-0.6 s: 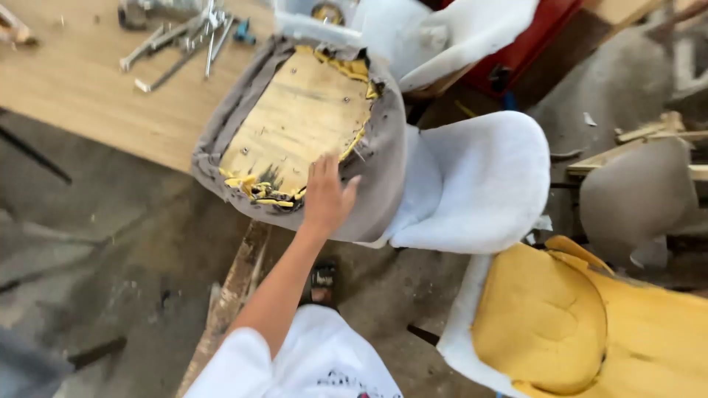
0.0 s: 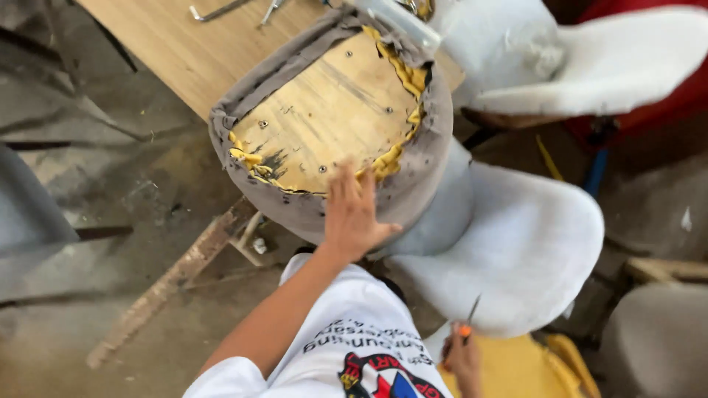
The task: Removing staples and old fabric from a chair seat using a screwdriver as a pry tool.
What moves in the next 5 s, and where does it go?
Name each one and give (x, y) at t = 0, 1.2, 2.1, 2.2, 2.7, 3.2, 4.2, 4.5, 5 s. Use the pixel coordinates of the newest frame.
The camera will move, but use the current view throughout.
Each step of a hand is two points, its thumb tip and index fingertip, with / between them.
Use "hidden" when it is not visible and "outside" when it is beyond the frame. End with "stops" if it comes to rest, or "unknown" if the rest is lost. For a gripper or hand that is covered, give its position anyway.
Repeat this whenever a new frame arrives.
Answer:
plywood chair seat with gray fabric: (330, 124) (304, 102) (306, 107) (307, 111) (311, 112) (313, 108) (312, 112) (316, 118) (314, 113)
orange and black screwdriver: (465, 329) (403, 181) (421, 168) (418, 156) (438, 165) (437, 172) (454, 80) (481, 93) (443, 48)
left hand: (401, 232)/(367, 173) (345, 195)/(347, 202) (346, 200)/(350, 185) (390, 205)/(371, 164) (387, 175)/(388, 155) (390, 169)/(393, 163) (392, 169)/(395, 161) (397, 171)/(397, 157) (421, 139)/(419, 132)
right hand: (466, 316)/(463, 323) (390, 187)/(388, 184) (413, 174)/(413, 174) (418, 167)/(414, 150) (446, 171)/(434, 159) (443, 178)/(434, 165) (442, 120)/(443, 106) (457, 126)/(462, 116) (414, 79)/(442, 62)

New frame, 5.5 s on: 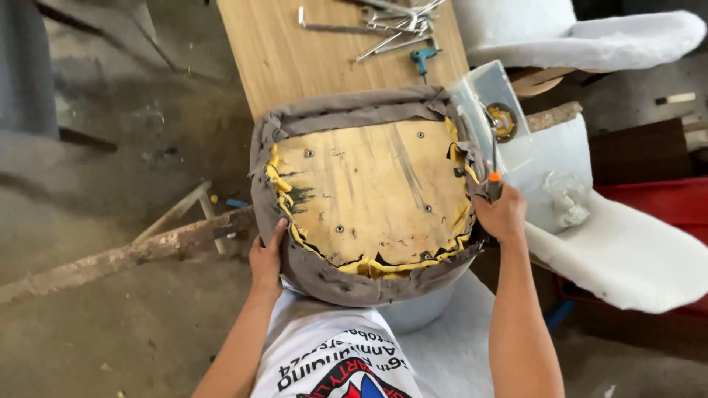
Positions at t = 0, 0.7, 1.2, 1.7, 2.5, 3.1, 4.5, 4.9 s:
plywood chair seat with gray fabric: (367, 190) (418, 270) (273, 178) (266, 74) (288, 35) (273, 43) (272, 84) (272, 71)
orange and black screwdriver: (494, 176) (611, 369) (387, 322) (353, 217) (311, 144) (329, 183) (403, 179) (396, 184)
left hand: (291, 216)/(274, 226) (179, 256)/(173, 196) outside outside outside (383, 101)/(389, 65) (383, 103)/(386, 62) (381, 93)/(385, 60)
right hand: (485, 195)/(495, 203) (560, 361)/(576, 358) (343, 328)/(360, 325) (311, 219)/(320, 224) (276, 153)/(282, 162) (307, 187)/(309, 197) (403, 179)/(404, 178) (398, 193)/(406, 188)

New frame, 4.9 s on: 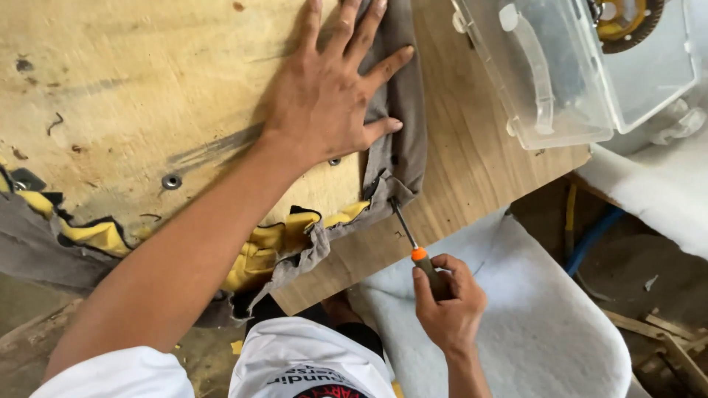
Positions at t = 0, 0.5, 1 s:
right hand: (420, 271)/(433, 264) (419, 247)/(428, 265) (431, 247)/(404, 248)

